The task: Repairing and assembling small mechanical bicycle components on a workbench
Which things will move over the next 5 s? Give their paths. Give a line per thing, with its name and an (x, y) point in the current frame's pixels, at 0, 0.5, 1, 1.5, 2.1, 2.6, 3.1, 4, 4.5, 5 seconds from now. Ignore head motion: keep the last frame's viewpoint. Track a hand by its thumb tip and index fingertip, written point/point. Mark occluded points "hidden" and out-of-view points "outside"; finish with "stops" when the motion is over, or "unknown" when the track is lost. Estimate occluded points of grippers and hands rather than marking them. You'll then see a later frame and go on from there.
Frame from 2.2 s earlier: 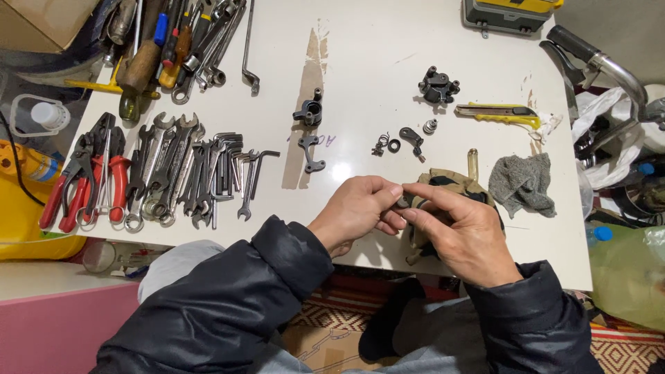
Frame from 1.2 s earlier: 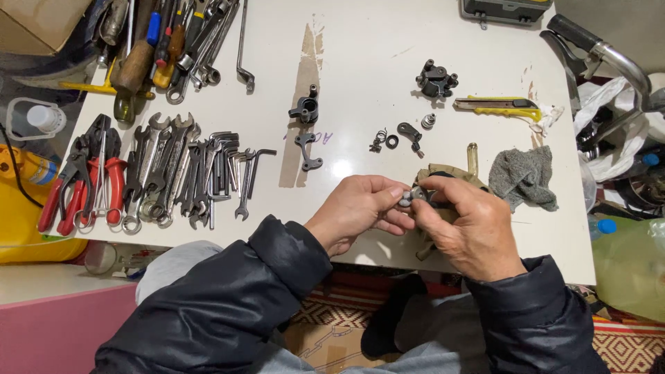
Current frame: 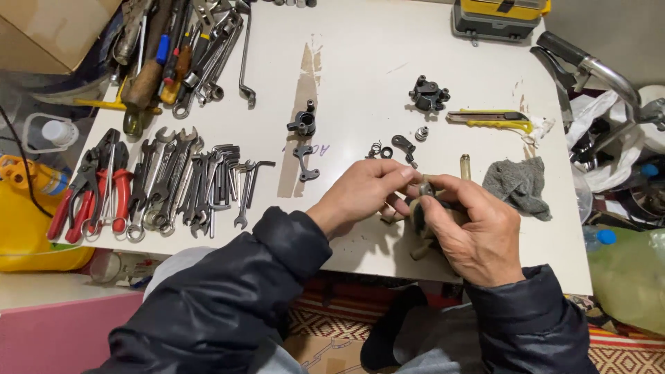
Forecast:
small silver cylindrical piston: (426, 188) (417, 190) hidden hidden (412, 196) (411, 198) (409, 185) hidden hidden (408, 192)
left hand: (411, 170)/(420, 184) (412, 185)/(417, 180) (406, 179)/(415, 183) (406, 180)/(414, 185) (409, 180)/(415, 189) (409, 176)/(416, 195) (404, 180)/(414, 171) (408, 189)/(415, 178) (401, 177)/(414, 176) (403, 179)/(415, 183)
right hand: (427, 199)/(426, 179) (415, 200)/(417, 179) (410, 196)/(413, 182) (407, 191)/(410, 181) (426, 183)/(426, 177) (427, 184)/(426, 177) (418, 185)/(422, 176) (426, 184)/(426, 178) (416, 186)/(419, 175) (421, 182)/(424, 175)

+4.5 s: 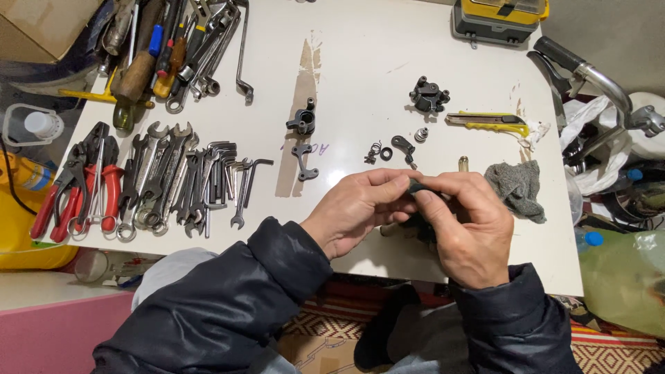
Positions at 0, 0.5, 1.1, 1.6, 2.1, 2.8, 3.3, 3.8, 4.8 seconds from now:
left hand: (406, 178)/(417, 177) (408, 180)/(418, 184) (406, 178)/(411, 183) (407, 179)/(410, 184) (413, 184)/(419, 182) (418, 193)/(421, 197) (414, 184)/(422, 187) (409, 195)/(416, 192) (406, 183)/(415, 184)
right hand: (422, 188)/(425, 177) (427, 184)/(430, 177) (419, 190)/(422, 181) (418, 189)/(422, 182) (432, 186)/(436, 180) (437, 186)/(439, 181) (434, 189)/(435, 183) (425, 194)/(426, 184) (414, 201)/(417, 191)

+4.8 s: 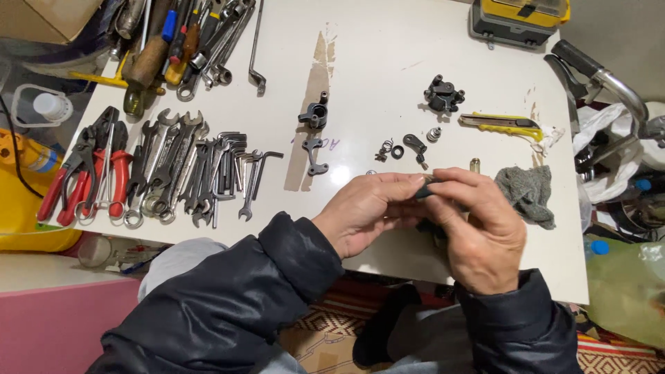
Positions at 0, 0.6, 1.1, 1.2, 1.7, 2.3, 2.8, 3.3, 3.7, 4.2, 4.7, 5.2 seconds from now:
small silver cylindrical piston: hidden hidden hidden hidden hidden (434, 195) (426, 187) (431, 188) (429, 189) (426, 190) (423, 192) (420, 191)
left hand: (421, 182)/(430, 183) (423, 200)/(428, 196) (421, 187)/(431, 188) (422, 197)/(426, 195) (430, 195)/(430, 199) (432, 193)/(431, 192) (418, 185)/(427, 178) (424, 189)/(430, 180) (424, 189)/(428, 180) (429, 193)/(432, 188) (416, 187)/(430, 185) (412, 189)/(425, 181)
right hand: (430, 200)/(433, 190) (432, 198)/(433, 190) (429, 198)/(432, 189) (439, 192)/(441, 183) (439, 190)/(442, 181) (454, 185)/(459, 178) (446, 189)/(450, 179) (438, 188)/(442, 179) (437, 190)/(438, 185) (444, 191)/(444, 185) (439, 197)/(439, 192) (441, 195)/(440, 187)

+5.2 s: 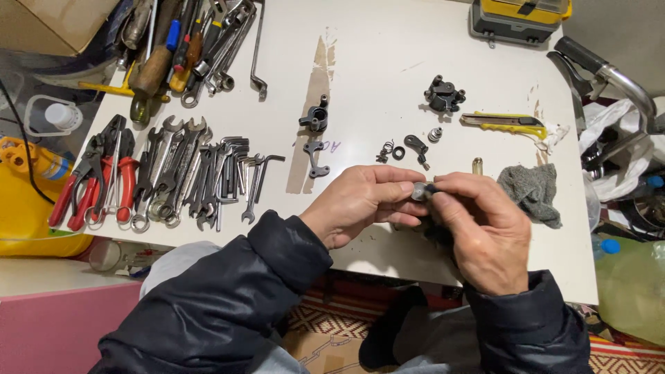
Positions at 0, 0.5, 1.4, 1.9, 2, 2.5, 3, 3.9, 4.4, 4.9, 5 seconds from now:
tan and black cleaning rag: (436, 224) (442, 221) (433, 219) (432, 222) (431, 223) (438, 222) (437, 221) (437, 225) (440, 226) (450, 222) (454, 222)
small silver cylindrical piston: (420, 192) (431, 199) hidden hidden hidden (420, 193) (421, 197) (419, 196) (423, 208) (355, 162) (352, 162)
left hand: (412, 189)/(425, 182) (422, 193)/(431, 186) (423, 177)/(428, 205) (421, 171)/(427, 201) (419, 172)/(428, 201) (416, 170)/(425, 198) (419, 174)/(428, 202) (419, 175)/(427, 201) (425, 195)/(434, 207) (345, 153)/(352, 160) (343, 153)/(349, 159)
right hand: (440, 196)/(438, 187) (450, 187)/(448, 182) (429, 196)/(429, 189) (423, 200)/(425, 191) (420, 197)/(422, 187) (441, 188)/(441, 183) (447, 187)/(444, 181) (433, 195)/(432, 189) (445, 186)/(447, 179) (479, 181)/(483, 174) (486, 180)/(491, 174)

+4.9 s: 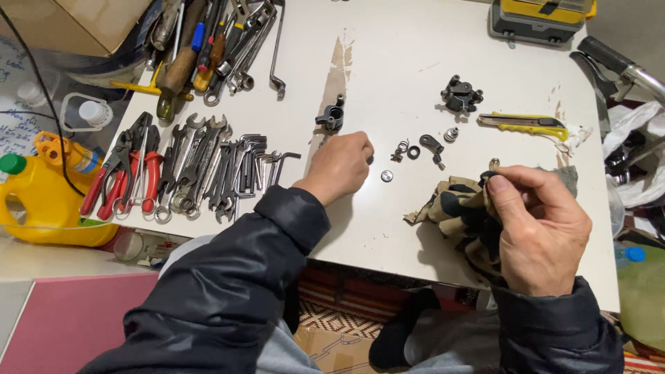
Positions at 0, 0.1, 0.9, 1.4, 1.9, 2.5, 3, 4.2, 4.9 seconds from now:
tan and black cleaning rag: (464, 220) (468, 220) (476, 219) (470, 219) (468, 218) (453, 221) (448, 221) (447, 216) (454, 211)
small silver cylindrical piston: (370, 159) (367, 160) hidden hidden (350, 155) stops
small flat metal disc: (387, 176) (387, 176) (387, 176) (389, 174) (412, 182) (441, 183) (441, 188) stops
left hand: (360, 151)/(367, 158) (358, 151)/(364, 157) (341, 151)/(345, 152) (388, 179)/(380, 174) (414, 186)/(409, 182) (431, 184)/(437, 181) (437, 187)/(441, 181) (433, 180)/(440, 181) (434, 186)/(440, 187)
right hand: (495, 180)/(499, 172) (502, 179)/(507, 172) (502, 182)/(506, 175) (492, 184)/(494, 177) (490, 182)/(493, 177) (452, 188)/(450, 182) (445, 190)/(442, 182) (447, 189)/(444, 181) (441, 188)/(438, 180)

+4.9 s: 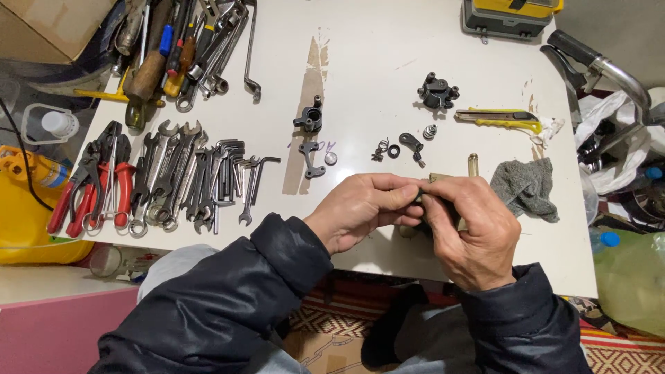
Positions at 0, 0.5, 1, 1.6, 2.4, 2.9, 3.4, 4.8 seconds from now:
tan and black cleaning rag: (436, 213) (433, 213) (436, 216) (428, 217) (440, 212) (438, 214) (433, 216) (425, 221)
left hand: (416, 188)/(422, 187) (412, 187)/(421, 182) (414, 187)/(416, 178) (410, 185)/(408, 179) (410, 185)/(415, 177) (407, 185)/(414, 175) (410, 189)/(415, 180) (416, 195)/(417, 191)
right hand: (422, 191)/(419, 183) (424, 188)/(420, 183) (440, 189)/(438, 182) (429, 192)/(426, 184) (462, 180)/(465, 170) (460, 181)/(463, 173) (446, 188)/(446, 179) (432, 190)/(430, 184)

